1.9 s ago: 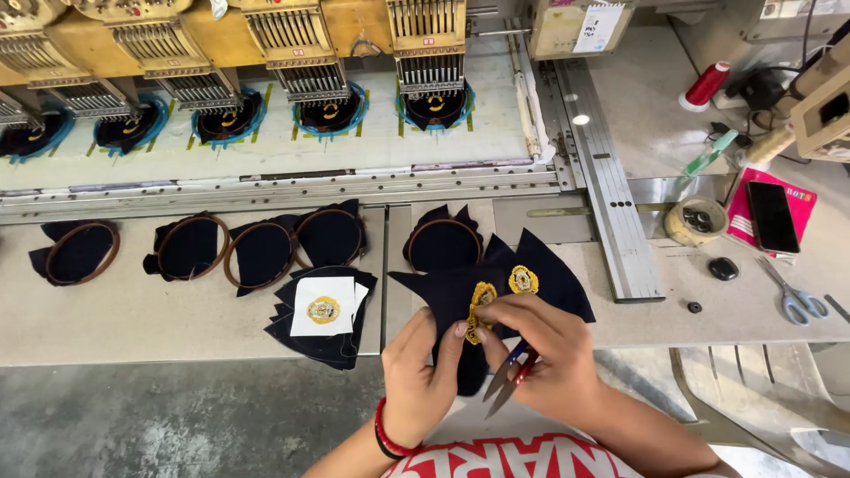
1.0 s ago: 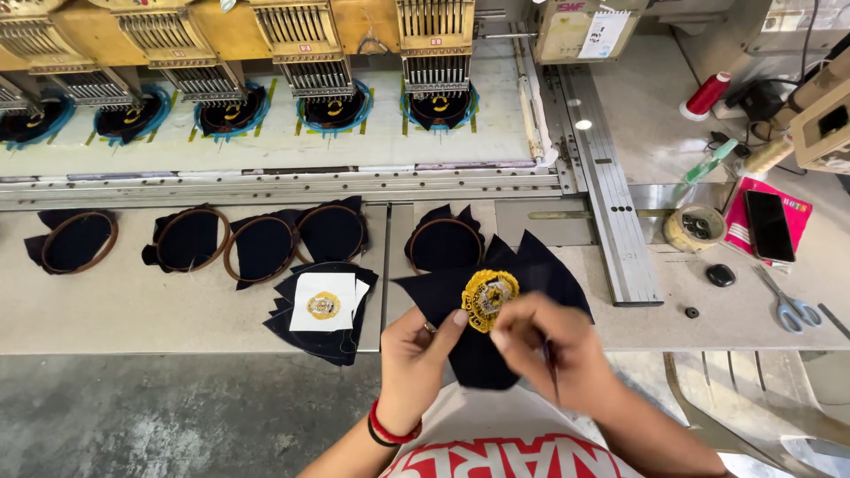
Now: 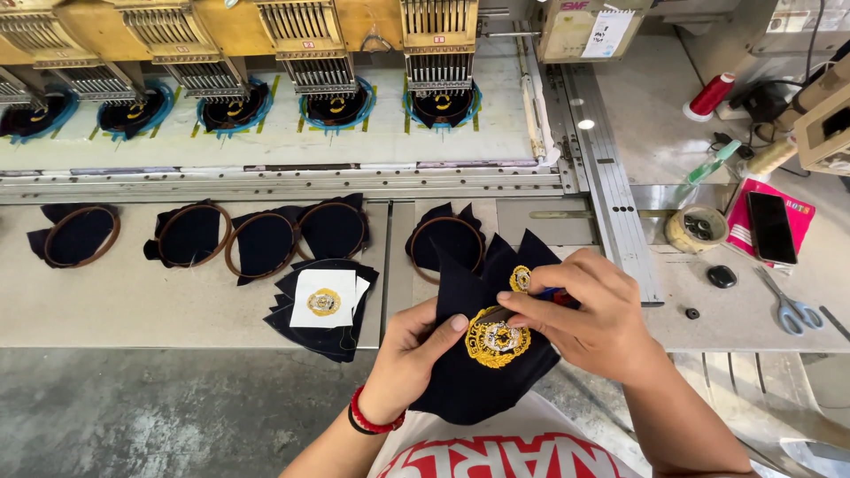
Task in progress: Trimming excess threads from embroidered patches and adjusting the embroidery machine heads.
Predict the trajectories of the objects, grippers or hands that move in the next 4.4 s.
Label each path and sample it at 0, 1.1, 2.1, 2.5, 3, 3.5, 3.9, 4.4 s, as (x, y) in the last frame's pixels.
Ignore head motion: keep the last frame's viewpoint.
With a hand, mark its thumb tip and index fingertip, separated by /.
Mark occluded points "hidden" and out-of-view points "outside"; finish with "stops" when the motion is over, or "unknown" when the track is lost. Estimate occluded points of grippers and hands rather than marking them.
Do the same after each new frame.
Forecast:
left hand: (463, 319)/(472, 327) (465, 326)/(467, 340) (465, 329)/(477, 340) (465, 328)/(471, 345) (463, 325)/(469, 341) (464, 324)/(463, 344) (462, 322)/(471, 336) (459, 320)/(473, 324)
right hand: (508, 311)/(502, 296) (520, 321)/(516, 294) (513, 320)/(512, 290) (522, 323)/(522, 288) (517, 323)/(512, 301) (520, 315)/(515, 293) (512, 313)/(507, 289) (509, 322)/(506, 286)

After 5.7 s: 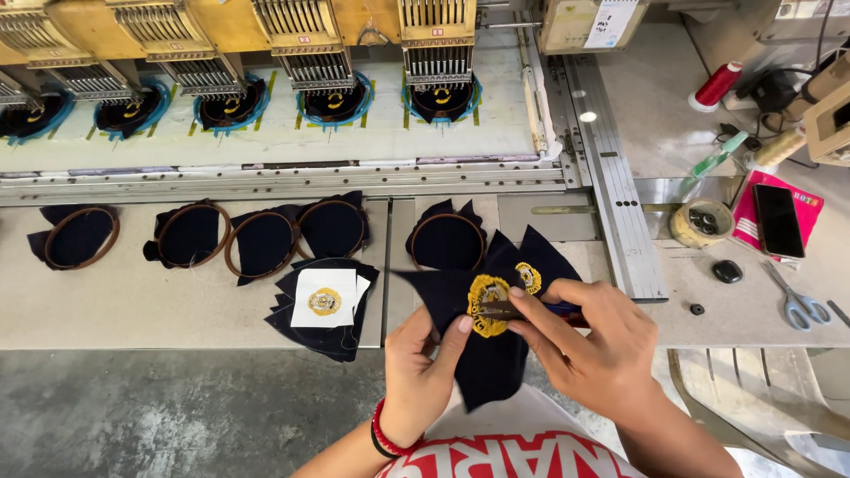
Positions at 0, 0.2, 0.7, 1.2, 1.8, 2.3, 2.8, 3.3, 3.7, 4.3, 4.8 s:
navy fabric piece with gold embroidered badge: (478, 319) (475, 301) (474, 294) (474, 295) (476, 293) (474, 300) (474, 300) (469, 300) (472, 303) (468, 298) (464, 303)
left hand: (465, 321)/(458, 338) (472, 325)/(468, 312) (477, 325)/(465, 269) (473, 325)/(468, 295) (478, 332)/(470, 288) (478, 331)/(472, 287) (480, 335)/(477, 295) (471, 333)/(463, 284) (456, 321)/(465, 290) (464, 327)/(465, 290) (463, 330)/(461, 285)
right hand: (514, 315)/(516, 292) (514, 310)/(518, 289) (508, 314)/(504, 281) (518, 313)/(523, 291) (509, 325)/(508, 291) (524, 323)/(531, 296) (518, 329)/(525, 299) (512, 331)/(515, 304) (517, 326)/(523, 297) (516, 330)/(523, 298) (514, 324)/(515, 310)

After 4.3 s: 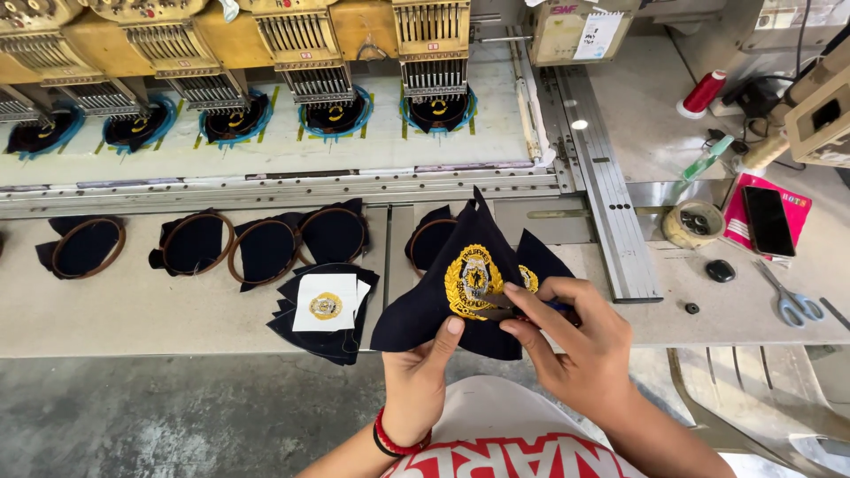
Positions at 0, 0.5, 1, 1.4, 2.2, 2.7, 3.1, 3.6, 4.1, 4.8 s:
navy fabric piece with gold embroidered badge: (462, 288) (458, 292) (472, 307) (473, 308) (478, 310) (475, 307) (473, 308) (476, 310) (479, 318) (477, 310)
left hand: (458, 315)/(459, 281) (457, 317)/(455, 275) (454, 328)/(472, 336) (455, 328)/(469, 306) (459, 324)/(459, 343) (460, 322)/(465, 325) (455, 320)/(462, 325) (457, 318)/(432, 355) (456, 318)/(459, 333) (457, 319)/(463, 325)
right hand: (509, 319)/(515, 287) (506, 313)/(507, 299) (514, 323)/(516, 298) (511, 323)/(510, 305) (521, 325)/(515, 300) (515, 313)/(514, 291) (507, 312)/(503, 291) (499, 317)/(490, 291) (501, 323)/(497, 297) (501, 319)/(503, 299)

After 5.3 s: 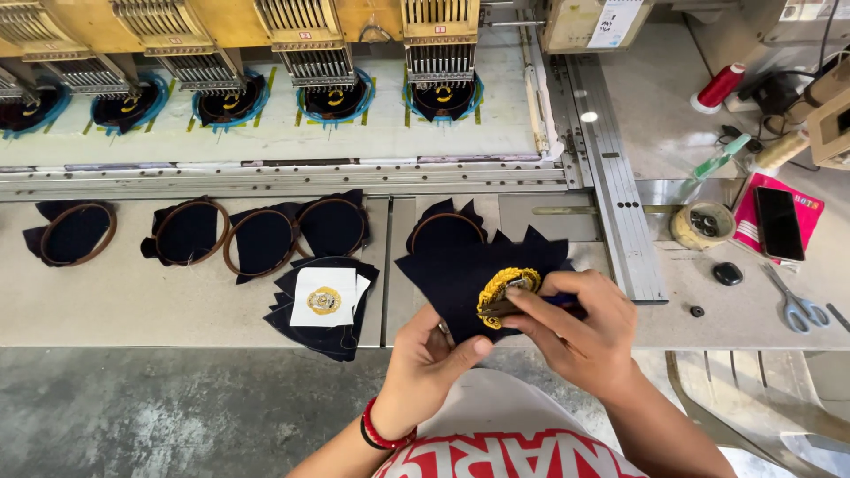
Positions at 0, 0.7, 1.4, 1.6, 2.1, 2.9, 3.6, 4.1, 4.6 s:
navy fabric piece with gold embroidered badge: (489, 289) (491, 318) (485, 314) (486, 314) (496, 343) (489, 339) (483, 339) (451, 276) (456, 276)
left hand: (483, 341)/(477, 287) (466, 319)/(472, 310) (465, 321)/(470, 305) (465, 324)/(469, 309) (466, 325)/(470, 306) (460, 322)/(465, 298) (458, 314)/(463, 282) (457, 310)/(443, 271) (458, 320)/(443, 285)
right hand: (504, 314)/(513, 292) (509, 329)/(517, 302) (509, 319)/(519, 298) (507, 319)/(517, 298) (502, 327)/(498, 297) (513, 333)/(511, 303) (507, 318)/(508, 297) (504, 299)/(497, 285) (486, 315)/(483, 290)

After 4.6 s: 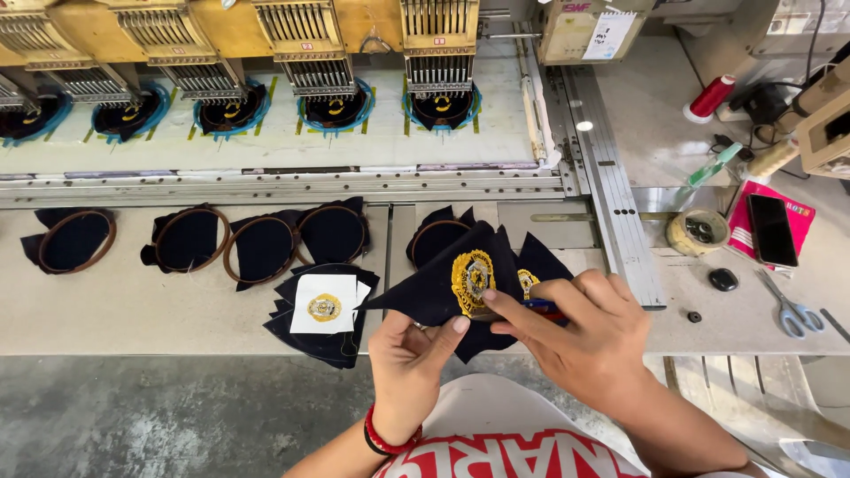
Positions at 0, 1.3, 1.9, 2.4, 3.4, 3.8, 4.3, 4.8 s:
red and blue thread snips: (529, 311) (526, 306) (525, 408) (510, 394) (524, 313) (513, 309) stops
left hand: (463, 324)/(448, 290) (457, 325)/(443, 318) (449, 314)/(432, 290) (442, 310)/(435, 293) (450, 324)/(429, 292) (444, 320)/(430, 288) (447, 321)/(423, 278) (454, 324)/(434, 290)
right hand: (492, 319)/(489, 294) (489, 310)/(488, 298) (471, 414)/(453, 388) (463, 375)/(449, 356) (503, 316)/(499, 294) (494, 322)/(501, 282) (495, 317)/(516, 292) (500, 319)/(514, 294)

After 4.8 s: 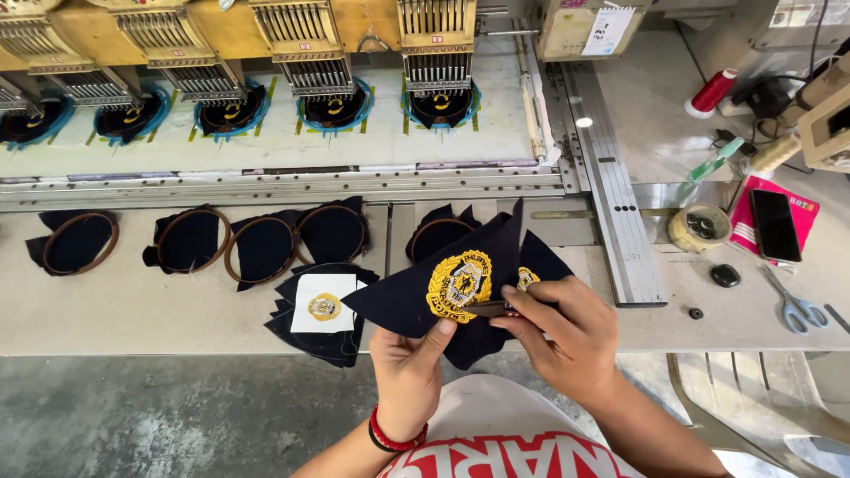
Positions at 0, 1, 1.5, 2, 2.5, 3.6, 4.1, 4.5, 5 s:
navy fabric piece with gold embroidered badge: (454, 284) (454, 274) (446, 271) (453, 272) (452, 273) (466, 292) (470, 293) (470, 293) (477, 298)
red and blue thread snips: (510, 308) (506, 304) (524, 289) (522, 290) (517, 290) (522, 296) (528, 293) (517, 295) (514, 292)
left hand: (449, 323)/(429, 289) (448, 310)/(427, 280) (433, 305)/(413, 263) (438, 309)/(421, 267) (443, 309)/(425, 271) (456, 316)/(445, 349) (455, 313)/(445, 344) (454, 311)/(459, 329) (456, 309)/(464, 315)
right hand: (495, 317)/(508, 292) (491, 316)/(503, 289) (511, 301)/(527, 270) (507, 299)/(522, 279) (505, 298)/(518, 279) (500, 304)/(505, 278) (507, 304)/(513, 275) (497, 303)/(501, 275) (503, 295)/(499, 277)

